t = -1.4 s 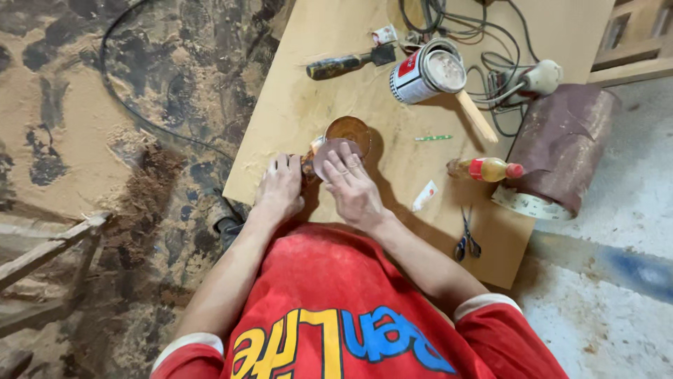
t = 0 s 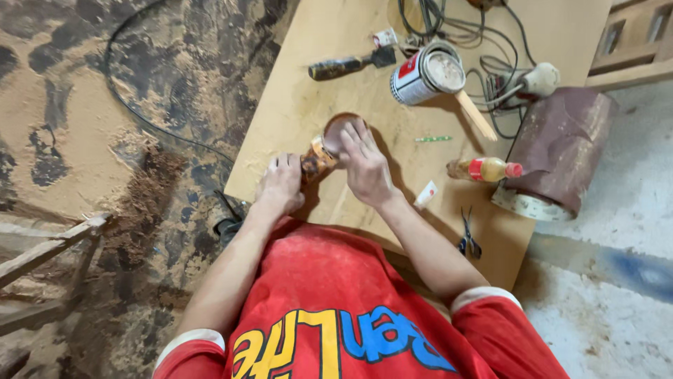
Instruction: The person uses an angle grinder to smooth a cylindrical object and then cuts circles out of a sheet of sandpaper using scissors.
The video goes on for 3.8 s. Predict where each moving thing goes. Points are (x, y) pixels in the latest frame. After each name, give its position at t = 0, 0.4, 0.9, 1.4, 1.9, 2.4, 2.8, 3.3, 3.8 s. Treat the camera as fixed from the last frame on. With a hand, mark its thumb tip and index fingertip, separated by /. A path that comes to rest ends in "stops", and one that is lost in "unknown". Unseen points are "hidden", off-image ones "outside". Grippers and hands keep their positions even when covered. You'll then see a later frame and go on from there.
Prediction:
round sandpaper disc with yellow backing: (342, 135) (359, 159) (380, 118) (352, 161) (365, 128) (348, 166) (370, 145) (369, 146) (362, 179)
left hand: (299, 195)/(296, 161) (298, 194)/(297, 161) (299, 195)/(297, 162) (300, 194)/(298, 162) (302, 195)/(299, 162) (300, 192)/(298, 160) (327, 179)/(331, 169) (333, 164)/(338, 166) (332, 171)/(325, 170)
right hand: (343, 160)/(339, 139) (370, 159)/(354, 144) (374, 126)/(370, 113) (361, 158)/(345, 145) (361, 140)/(358, 129) (353, 159)/(334, 148) (413, 133)/(378, 121) (417, 148)/(382, 133) (401, 150)/(361, 156)

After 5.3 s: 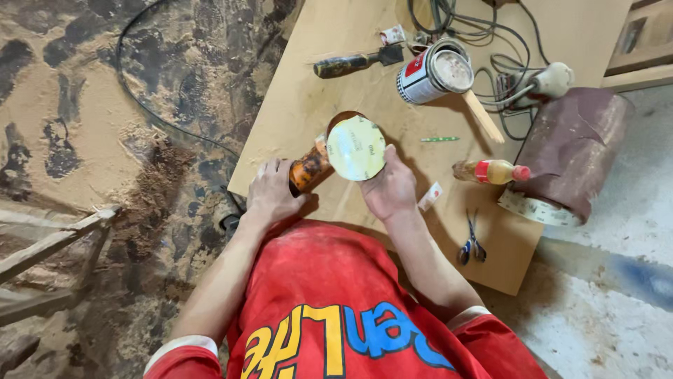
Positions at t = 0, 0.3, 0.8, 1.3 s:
round sandpaper disc with yellow backing: (355, 148) (374, 126) (395, 144) (379, 155)
left hand: (313, 199)/(294, 165) (310, 199)/(294, 168) (300, 199)/(290, 170) (297, 195)/(282, 160)
right hand: (395, 145)/(370, 132) (374, 136)/(368, 133) (439, 148)/(412, 126) (421, 209)/(411, 201)

